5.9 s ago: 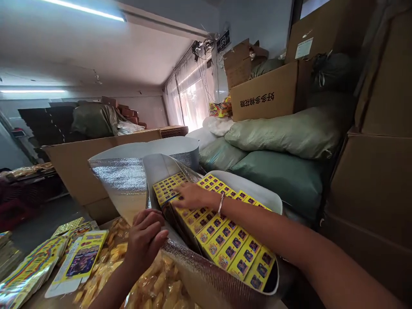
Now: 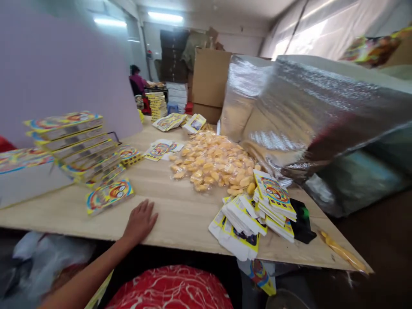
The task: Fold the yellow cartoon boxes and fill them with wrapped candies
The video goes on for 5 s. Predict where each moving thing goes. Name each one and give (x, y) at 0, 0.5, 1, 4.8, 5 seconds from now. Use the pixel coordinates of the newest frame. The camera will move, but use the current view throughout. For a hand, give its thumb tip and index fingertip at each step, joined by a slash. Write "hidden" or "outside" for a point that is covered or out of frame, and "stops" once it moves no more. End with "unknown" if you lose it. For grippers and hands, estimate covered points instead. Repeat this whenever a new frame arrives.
left hand: (155, 214)/(153, 203) (148, 229)/(150, 210) (149, 229)/(151, 211) (159, 161)/(155, 162) (155, 169)/(152, 171)

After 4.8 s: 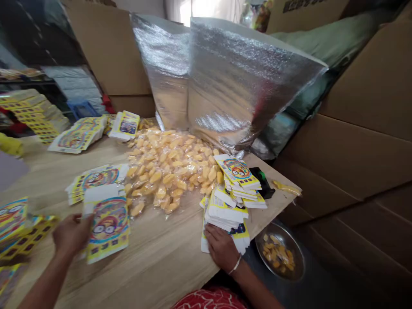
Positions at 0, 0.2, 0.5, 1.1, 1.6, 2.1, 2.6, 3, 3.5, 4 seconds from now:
yellow cartoon box: (107, 223) (113, 231) (102, 235) (143, 303) (150, 275) outside (115, 305) (128, 300) outside outside
flat yellow cartoon box: hidden hidden (112, 254) (94, 239) (94, 239) (98, 233) (51, 255) stops
left hand: (91, 213)/(84, 217) (90, 227)/(87, 234) (69, 237)/(68, 238) (136, 271)/(138, 274) (153, 291)/(147, 263) outside (106, 279)/(101, 268) (119, 271)/(121, 253) (101, 279)/(115, 285) (99, 291)/(108, 278)
right hand: (211, 240)/(203, 231) (227, 239)/(217, 236) (189, 249)/(180, 251) (148, 272)/(156, 263) (145, 292)/(142, 290) (121, 239)/(124, 227) (127, 249)/(130, 236) (138, 250)/(148, 222) (140, 259)/(143, 257) (131, 274)/(135, 271)

